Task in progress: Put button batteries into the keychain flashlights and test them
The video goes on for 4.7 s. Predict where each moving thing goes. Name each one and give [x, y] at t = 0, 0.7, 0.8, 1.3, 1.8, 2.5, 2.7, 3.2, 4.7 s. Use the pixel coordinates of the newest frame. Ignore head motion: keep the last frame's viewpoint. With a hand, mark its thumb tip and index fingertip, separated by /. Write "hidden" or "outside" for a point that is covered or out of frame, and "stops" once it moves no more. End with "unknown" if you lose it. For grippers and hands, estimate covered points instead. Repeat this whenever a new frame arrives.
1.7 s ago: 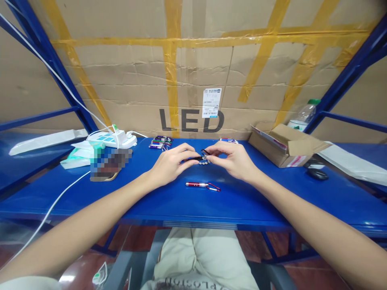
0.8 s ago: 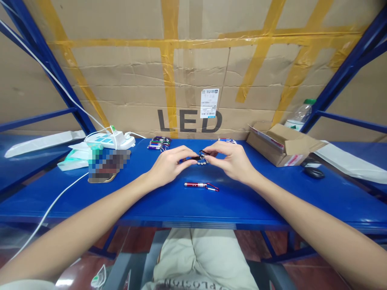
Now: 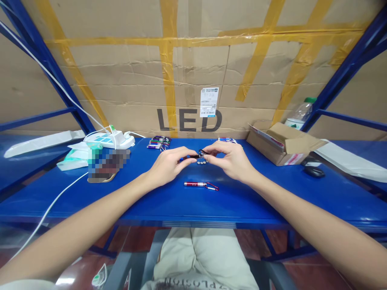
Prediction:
black keychain flashlight: [195, 156] [195, 153] [195, 153] [194, 163] [195, 178] stops
left hand: [195, 159]/[198, 157] [193, 156]/[196, 154] [192, 156]/[195, 153] [192, 163]/[194, 162] [196, 178]/[196, 177] [198, 177]/[196, 177] [194, 164]/[194, 166] [184, 161]/[186, 159] [195, 166]/[194, 163]
right hand: [203, 156]/[202, 155] [204, 157]/[202, 155] [205, 157]/[201, 155] [207, 168]/[202, 167] [210, 181]/[209, 180] [213, 182]/[213, 181] [211, 170]/[212, 174] [202, 166]/[195, 166] [203, 171]/[198, 166]

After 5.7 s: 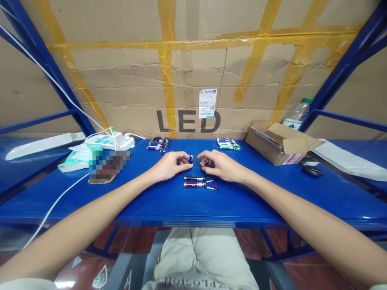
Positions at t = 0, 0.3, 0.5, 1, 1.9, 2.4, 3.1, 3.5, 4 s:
right hand: [204, 168]/[197, 162] [203, 161]/[197, 152] [202, 162]/[196, 152] [201, 163]/[195, 154] [203, 163]/[198, 160] [204, 167]/[199, 167] [204, 159]/[198, 152] [201, 161]/[194, 152] [200, 162]/[194, 153]

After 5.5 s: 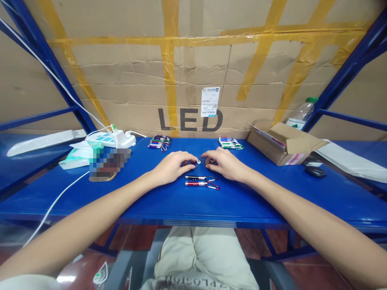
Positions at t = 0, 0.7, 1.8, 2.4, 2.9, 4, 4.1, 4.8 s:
right hand: [207, 164]/[200, 159] [203, 160]/[196, 152] [212, 160]/[211, 162] [204, 157]/[202, 159] [204, 155]/[203, 158] [199, 162]/[205, 165] [199, 162]/[205, 165] [200, 155]/[205, 164]

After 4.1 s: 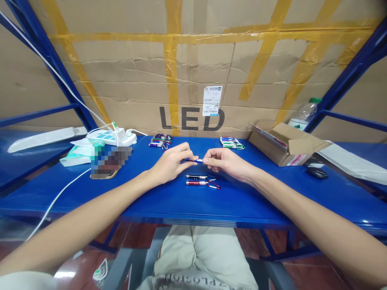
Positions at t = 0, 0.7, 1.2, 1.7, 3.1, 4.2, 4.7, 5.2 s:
right hand: [201, 161]/[206, 164] [201, 155]/[206, 163] [204, 156]/[204, 160] [202, 159]/[205, 163] [212, 161]/[212, 163] [206, 159]/[207, 160] [203, 163]/[201, 159] [203, 162]/[200, 161]

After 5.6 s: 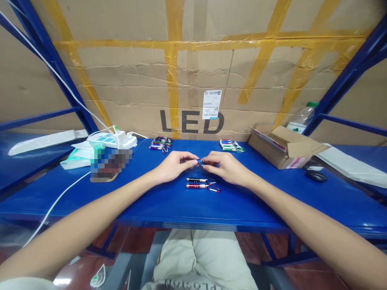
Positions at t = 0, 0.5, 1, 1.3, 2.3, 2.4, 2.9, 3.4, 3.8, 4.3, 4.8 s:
left hand: [200, 162]/[200, 161] [199, 162]/[200, 161] [198, 161]/[201, 160] [197, 163]/[200, 162] [193, 159]/[196, 159] [192, 158]/[195, 159] [191, 159]/[196, 160] [192, 161]/[195, 162] [192, 165]/[195, 167] stops
right hand: [203, 165]/[199, 167] [203, 165]/[200, 169] [204, 160]/[200, 163] [204, 158]/[198, 160] [204, 160]/[196, 159] [204, 161]/[196, 158] [205, 159]/[196, 157] [206, 159]/[196, 158] [206, 162]/[195, 161] [204, 163]/[195, 162] [204, 165]/[197, 166]

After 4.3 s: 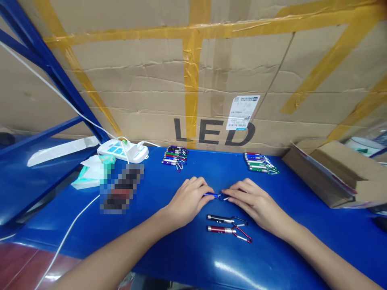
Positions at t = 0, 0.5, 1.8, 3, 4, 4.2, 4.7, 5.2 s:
blue keychain flashlight: [212, 195] [212, 196] [223, 209] [222, 212] stops
red keychain flashlight: [221, 230] [221, 230] [221, 230] [223, 220] [240, 191] [245, 188] [232, 198] [234, 198]
blue flashlight end cap with carabiner: [224, 197] [223, 198] [237, 209] [240, 216] [243, 223] stops
left hand: [214, 196]/[214, 194] [214, 198]/[214, 195] [221, 213]/[219, 207] [226, 224]/[220, 209] [211, 179]/[213, 178] [208, 176]/[212, 175] [194, 161]/[209, 169] [181, 155]/[209, 163]
right hand: [231, 198]/[218, 192] [230, 201]/[220, 195] [240, 213]/[239, 207] [225, 227]/[227, 215] [243, 200]/[239, 188] [242, 195]/[236, 188] [231, 201]/[226, 200] [234, 200]/[226, 197]

